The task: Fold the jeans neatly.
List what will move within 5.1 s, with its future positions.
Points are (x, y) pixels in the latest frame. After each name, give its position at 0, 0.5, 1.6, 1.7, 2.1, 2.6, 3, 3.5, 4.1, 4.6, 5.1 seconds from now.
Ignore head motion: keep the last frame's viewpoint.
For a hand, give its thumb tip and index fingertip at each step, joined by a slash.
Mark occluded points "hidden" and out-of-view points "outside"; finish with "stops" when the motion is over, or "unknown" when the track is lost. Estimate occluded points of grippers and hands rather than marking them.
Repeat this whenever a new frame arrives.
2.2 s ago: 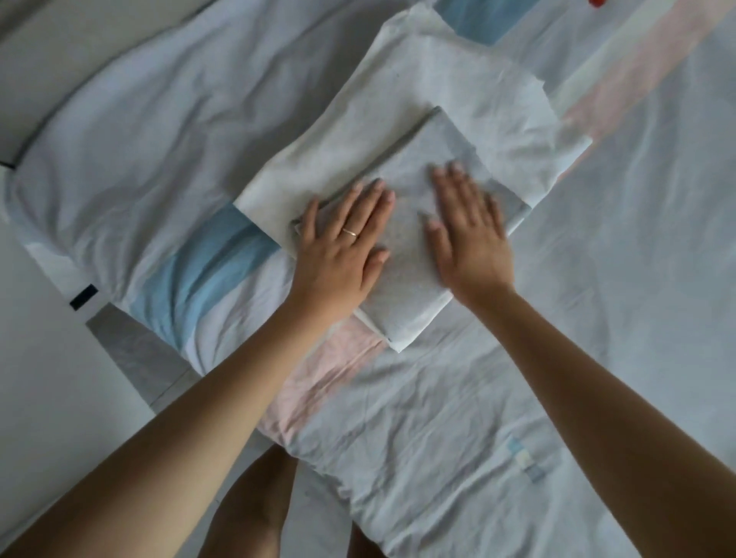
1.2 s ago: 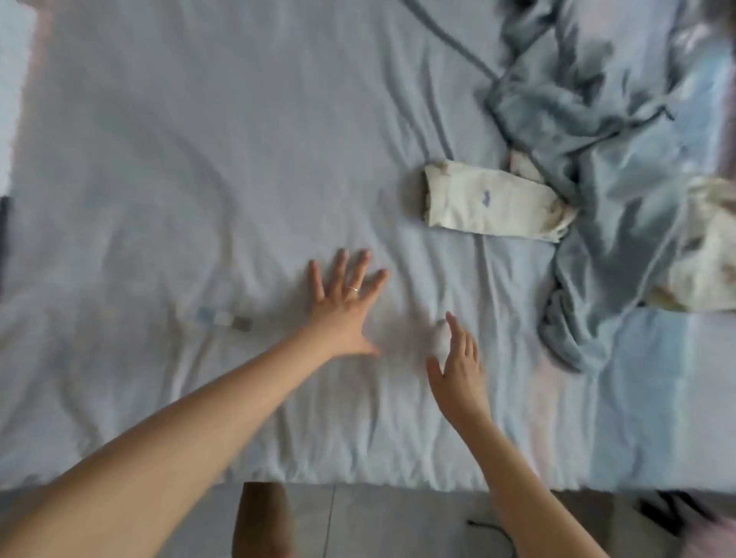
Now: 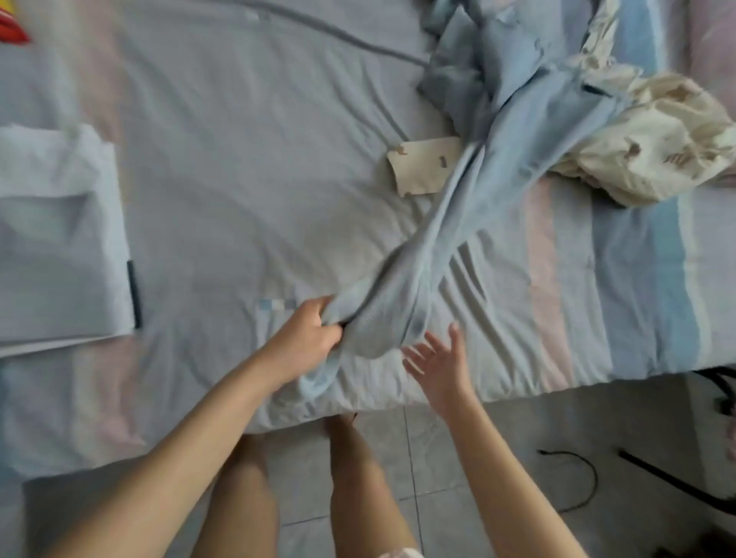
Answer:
light blue jeans: (489, 173) (298, 139) outside outside hidden hidden hidden hidden outside hidden (69, 252)
left hand: (338, 330)/(369, 314) (18, 352)/(59, 256) unknown
right hand: (437, 324)/(405, 332) (256, 213)/(231, 187) unknown

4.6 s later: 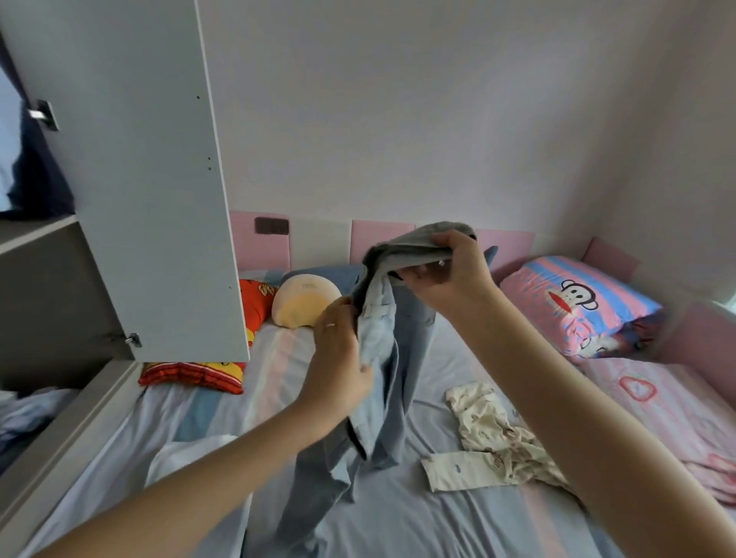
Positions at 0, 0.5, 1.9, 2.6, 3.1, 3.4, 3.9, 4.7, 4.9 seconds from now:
light blue jeans: (379, 385) (348, 477) (381, 233) (372, 388) (341, 480) (338, 477) (387, 401) (370, 387) (364, 370)
left hand: (369, 360)/(362, 299) (311, 395)/(308, 400) (338, 91)/(346, 95) (285, 428)/(303, 429) outside outside/(287, 553) (365, 356)/(373, 346) (366, 233)/(358, 238) (354, 218)/(340, 228)
right hand: (419, 240)/(417, 236) (458, 375)/(446, 372) (537, 135)/(540, 122) (494, 436)/(479, 441) outside outside (398, 347)/(391, 328) (406, 271)/(412, 252) (438, 277)/(450, 264)

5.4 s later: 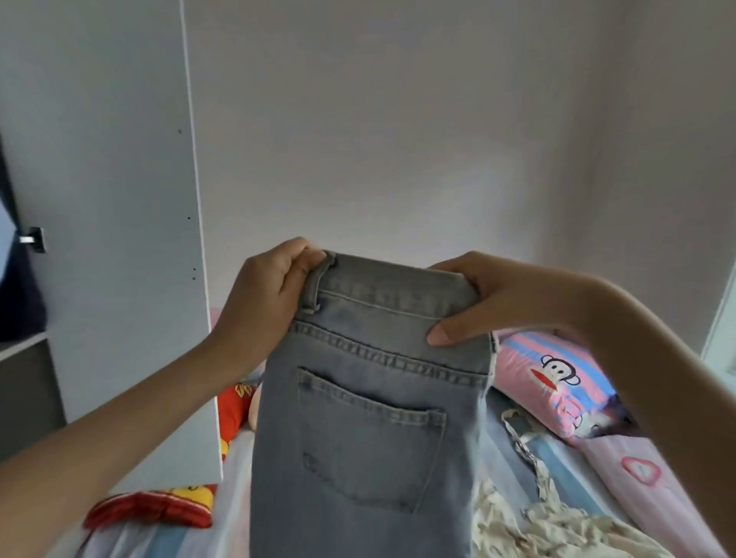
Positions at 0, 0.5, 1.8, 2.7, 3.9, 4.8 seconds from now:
light blue jeans: (370, 431) (373, 349) outside outside outside outside
left hand: (319, 249)/(317, 286) (345, 244)/(348, 225) outside outside (347, 515)/(337, 532) (344, 516)/(344, 519)
right hand: (432, 347)/(416, 322) (410, 235)/(396, 227) outside outside (389, 476)/(396, 483) (335, 492)/(331, 486)

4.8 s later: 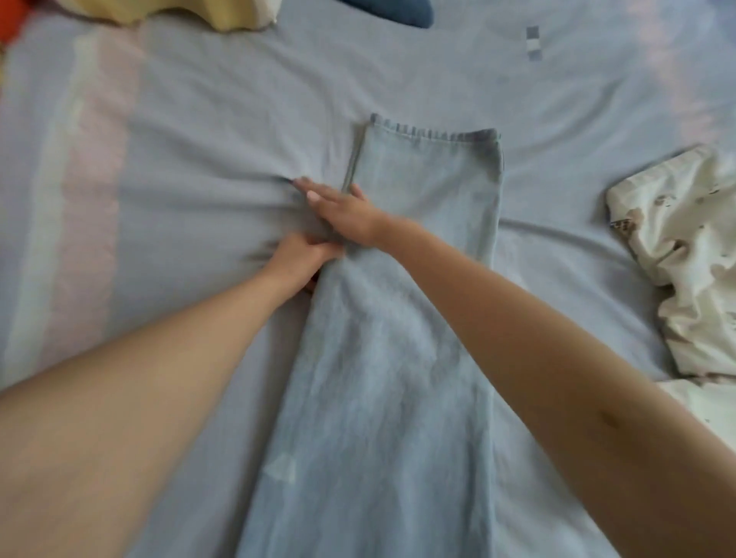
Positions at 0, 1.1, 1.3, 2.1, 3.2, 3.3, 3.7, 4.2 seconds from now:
light blue jeans: (397, 380) outside outside outside outside outside outside outside
left hand: (344, 248)/(345, 251) outside outside outside outside outside outside outside
right hand: (315, 194)/(307, 178) outside outside outside outside outside outside outside

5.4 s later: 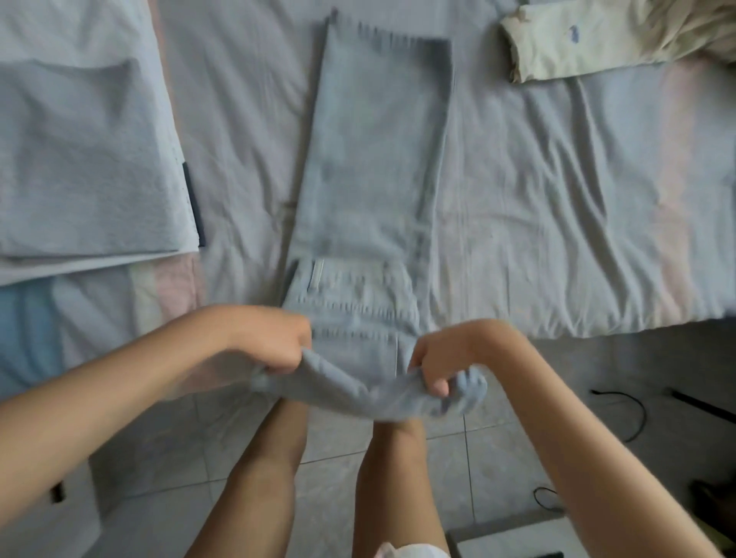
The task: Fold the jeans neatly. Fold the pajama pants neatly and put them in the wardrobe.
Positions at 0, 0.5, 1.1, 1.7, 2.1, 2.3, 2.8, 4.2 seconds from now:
light blue jeans: (362, 270) (376, 217) (385, 209) (357, 189) (29, 66) (66, 129) (56, 133) hidden
left hand: (276, 362)/(279, 354) (319, 133)/(317, 142) (328, 189)/(310, 184) (300, 202)/(282, 182) outside outside outside (593, 187)/(541, 94)
right hand: (444, 382)/(431, 390) (481, 150)/(454, 168) (449, 184)/(451, 183) (399, 207)/(410, 193) (94, 89)/(98, 72) (86, 121)/(113, 124) (91, 148)/(137, 132) (703, 128)/outside

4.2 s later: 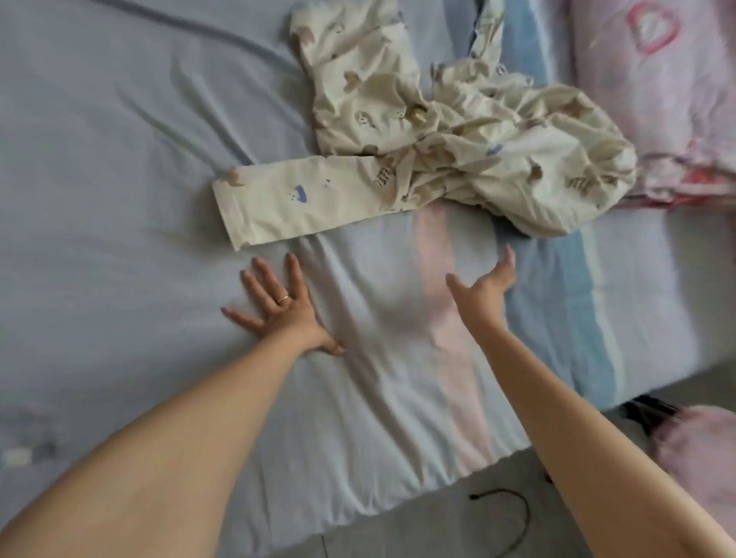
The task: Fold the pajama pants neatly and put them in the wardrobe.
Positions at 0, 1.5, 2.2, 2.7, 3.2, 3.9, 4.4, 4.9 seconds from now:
cream bear-print pajama pants: (460, 150) (300, 297) (204, 277) (16, 88) outside outside outside outside
left hand: (351, 354)/(282, 256) outside unknown
right hand: (452, 280)/(502, 252) (230, 451)/(263, 454) unknown

